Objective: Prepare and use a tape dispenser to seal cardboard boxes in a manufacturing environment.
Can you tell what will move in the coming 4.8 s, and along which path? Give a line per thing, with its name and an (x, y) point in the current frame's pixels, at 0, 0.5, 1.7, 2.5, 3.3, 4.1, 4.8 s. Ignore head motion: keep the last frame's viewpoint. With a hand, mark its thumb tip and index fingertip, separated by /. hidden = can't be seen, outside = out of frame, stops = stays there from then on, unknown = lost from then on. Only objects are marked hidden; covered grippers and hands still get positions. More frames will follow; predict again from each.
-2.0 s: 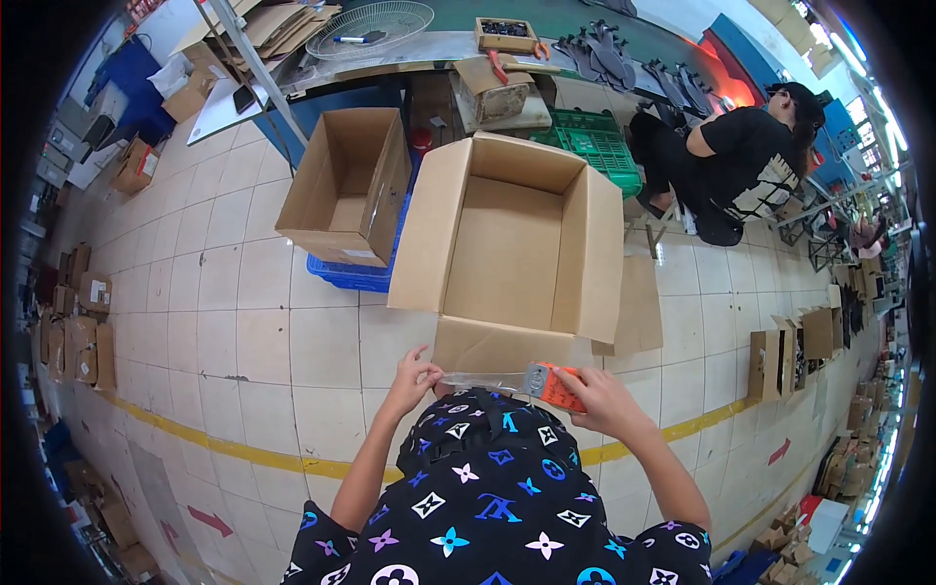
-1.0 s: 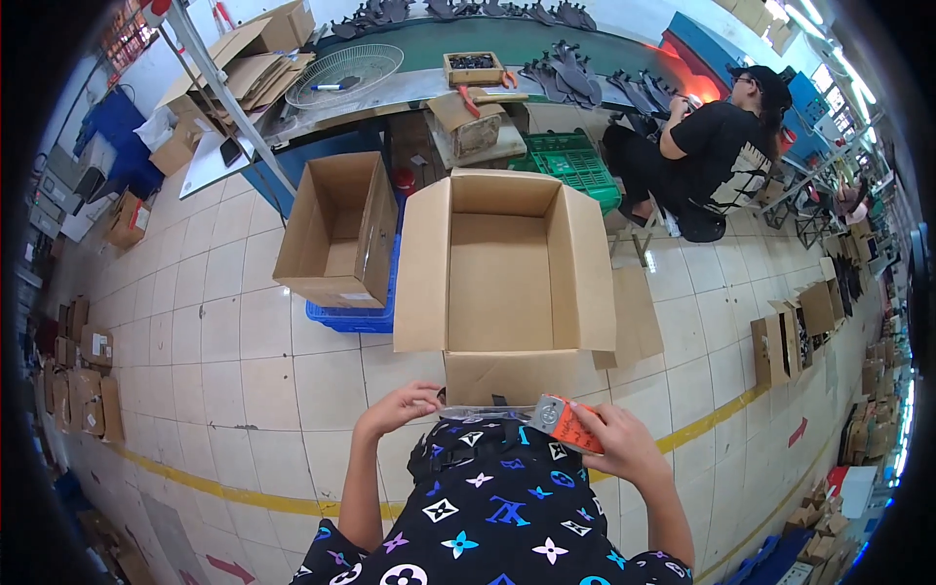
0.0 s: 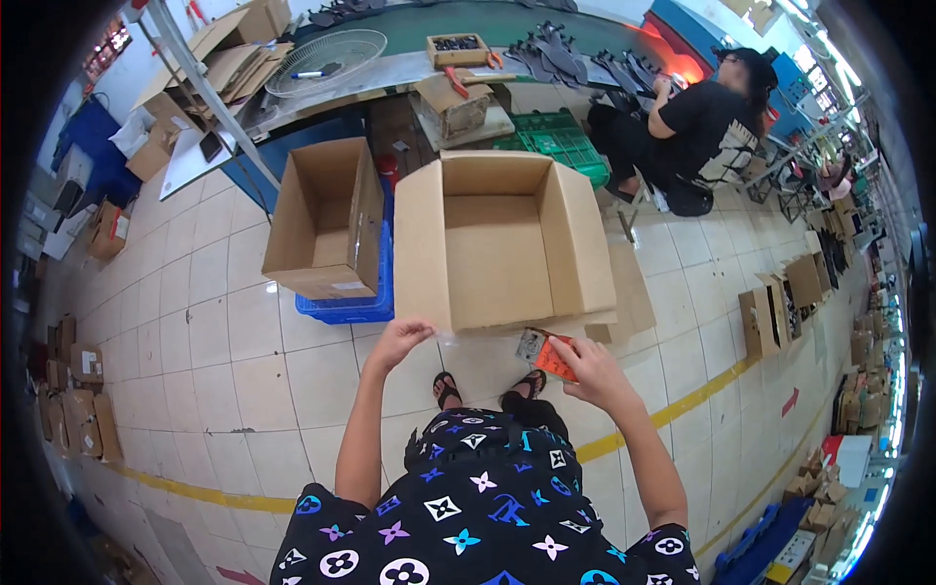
orange tape dispenser: (550, 354) (550, 329) (549, 350) (549, 345) (550, 342) (561, 338) (565, 336)
large cardboard box with open flaps: (497, 252) (497, 252) (518, 228) (521, 230) (499, 246) (507, 234) (505, 235)
left hand: (431, 331)/(436, 331) (425, 305)/(429, 299) (439, 289)/(458, 313) (433, 296)/(454, 318) (439, 292)/(460, 308) stops
right hand: (569, 387)/(555, 343) (570, 354)/(551, 331) (560, 380)/(552, 339) (559, 357)/(558, 358) (557, 352)/(555, 358) (581, 358)/(576, 350) (591, 363)/(599, 343)

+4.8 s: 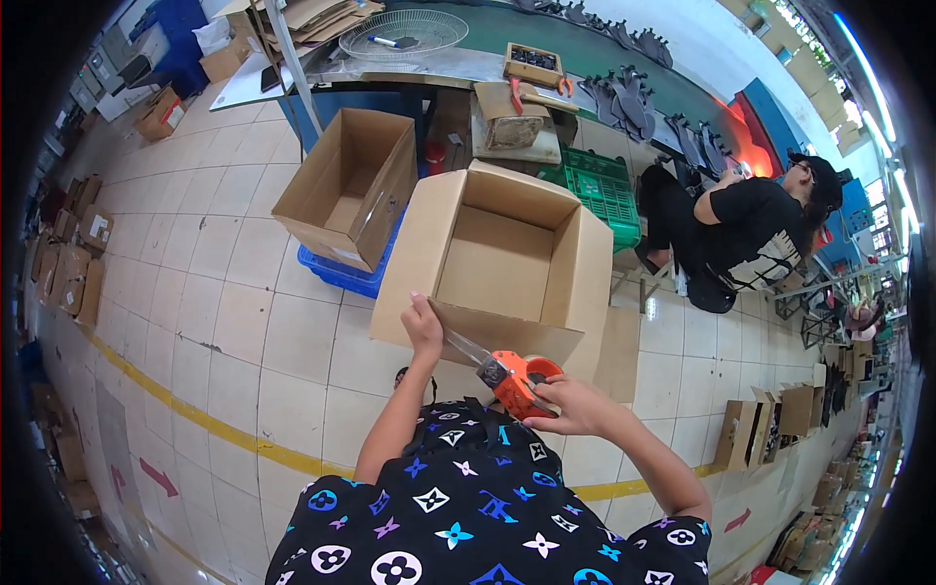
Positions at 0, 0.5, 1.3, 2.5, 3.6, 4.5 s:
orange tape dispenser: (515, 385) (567, 392) (560, 395) (555, 381) (555, 385) (543, 366)
roll of clear tape: (540, 376) (592, 380) (561, 419) (553, 413) (549, 417) (544, 393)
left hand: (415, 290)/(427, 316) (411, 290)/(425, 315) (412, 290)/(425, 309) (481, 344)/(469, 319) (540, 404)/(537, 358) (531, 385)/(527, 348)
right hand: (529, 421)/(548, 404) (585, 431)/(599, 405) (591, 381)/(559, 384) (593, 389)/(572, 410) (598, 393)/(562, 379) (560, 409)/(561, 379)

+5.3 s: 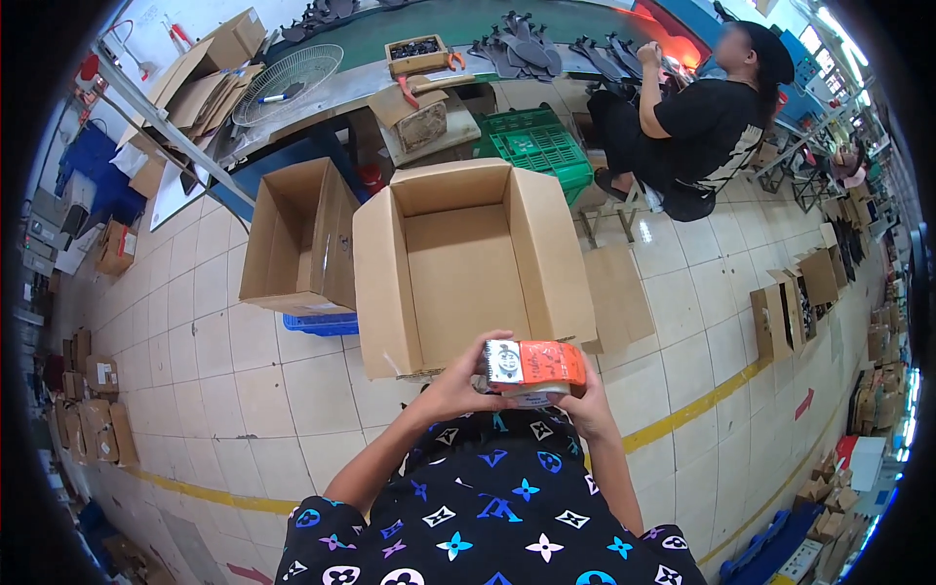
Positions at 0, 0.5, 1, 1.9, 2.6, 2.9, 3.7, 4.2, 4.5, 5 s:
orange tape dispenser: (537, 364) (537, 384) (555, 377) (557, 403) (562, 410) (580, 358) (576, 350) (576, 358) (570, 369) (568, 347)
roll of clear tape: (535, 395) (543, 401) (551, 407) hidden hidden (599, 339) (594, 329) (595, 338) (580, 352) (557, 372)
left hand: (514, 411)/(509, 334) (506, 416)/(513, 359) (496, 428)/(490, 342) (416, 330)/(418, 325) (412, 321)/(415, 334) (406, 321)/(409, 339) (397, 324)/(400, 341) (398, 324)/(400, 341) (403, 317)/(405, 326) (505, 374)/(504, 351)
right hand: (548, 399)/(557, 350) (545, 414)/(579, 343) (564, 415)/(578, 367) (576, 430)/(580, 379) (572, 433)/(580, 425) (599, 387)/(608, 371) (605, 367)/(607, 357) (602, 377)/(607, 367) (575, 392)/(581, 385) (589, 342)/(569, 347)

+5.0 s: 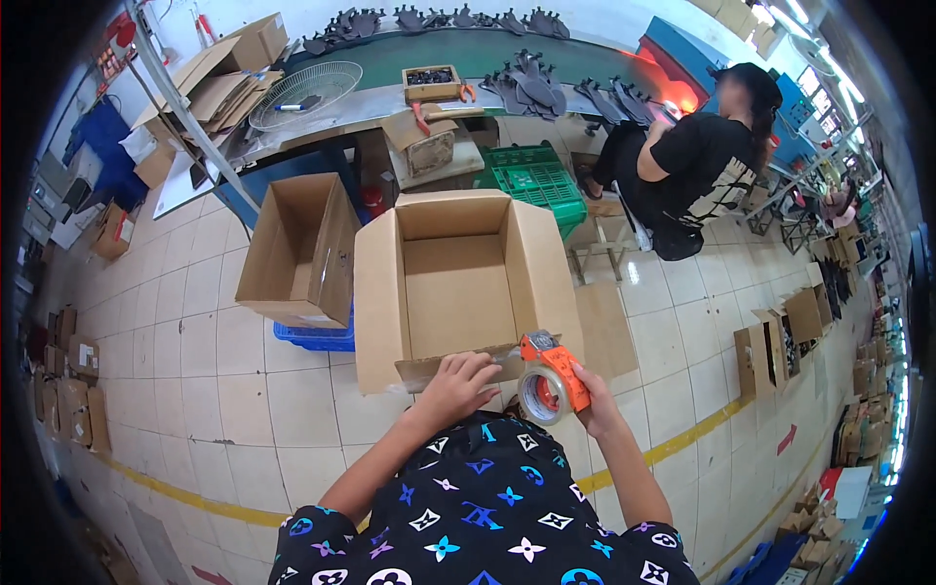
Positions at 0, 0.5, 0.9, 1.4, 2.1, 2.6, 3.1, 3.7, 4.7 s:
orange tape dispenser: (556, 370) (576, 388) (556, 398) (544, 412) (552, 427) (565, 432) (575, 408) (537, 378) (612, 357)
roll of clear tape: (544, 393) (567, 414) (537, 436) (521, 442) (523, 448) (525, 449) (532, 441) (514, 428) (366, 390)
left hand: (495, 392)/(496, 369) (524, 386)/(522, 346) (520, 380)/(530, 390) (520, 405)/(508, 404) (513, 430)/(510, 436) (498, 422)/(491, 432) (463, 418)/(496, 416) (452, 418)/(489, 405) (344, 396)/(350, 405)
right hand: (577, 366)/(557, 370) (598, 381)/(582, 395) (594, 412)/(549, 413) (545, 430)/(544, 393) (560, 458)/(559, 413) (556, 482)/(563, 426) (595, 435)/(585, 406) (550, 394)/(548, 390) (644, 353)/(628, 341)

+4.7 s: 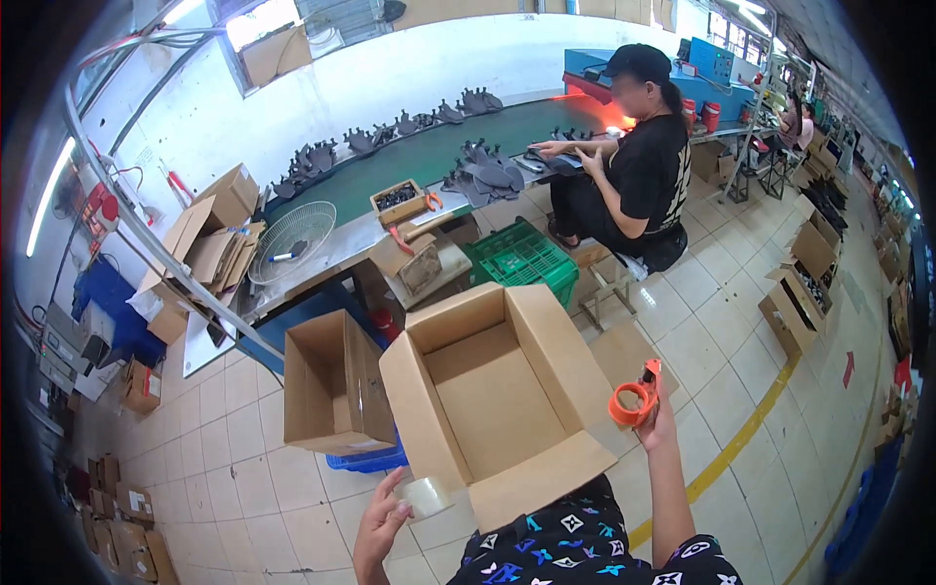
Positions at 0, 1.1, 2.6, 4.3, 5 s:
orange tape dispenser: (636, 398) (532, 258) (524, 268) stops
roll of clear tape: (424, 497) (440, 510) (550, 487) (443, 466) (451, 518)
left hand: (405, 506)/(414, 512) (411, 533)/(404, 535) (421, 507)/(428, 509) (432, 486)/(428, 493) outside
right hand: (665, 381)/(648, 376) (526, 278)/(525, 275) (570, 525)/(543, 467) (549, 332)/(553, 323) (532, 171)/(532, 164)

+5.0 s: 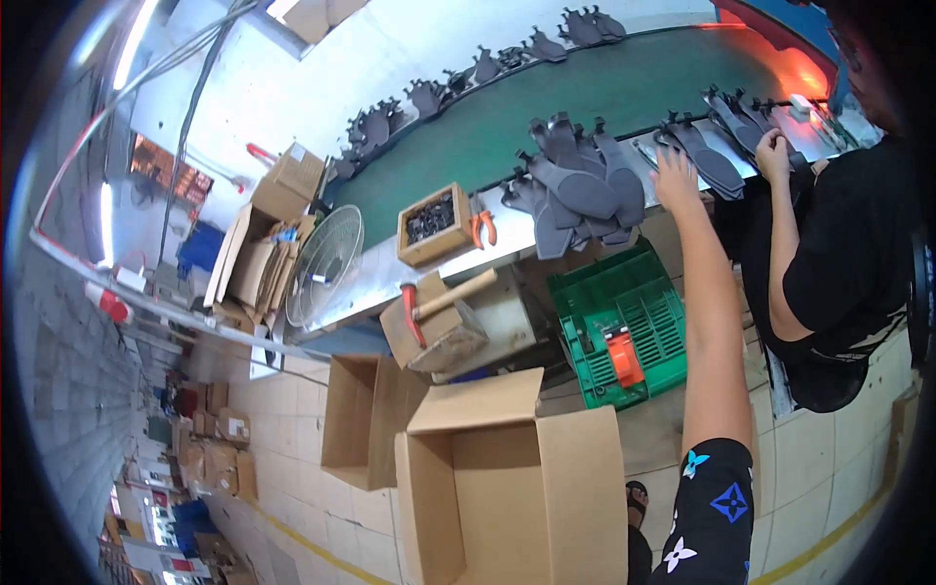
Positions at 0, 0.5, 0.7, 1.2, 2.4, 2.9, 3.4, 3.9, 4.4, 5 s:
grey utility knife: (646, 156) (603, 459) outside outside outside outside outside outside outside outside
right hand: (657, 161)/(658, 146) (615, 476)/(600, 458) outside/(518, 583) outside outside outside outside outside outside outside

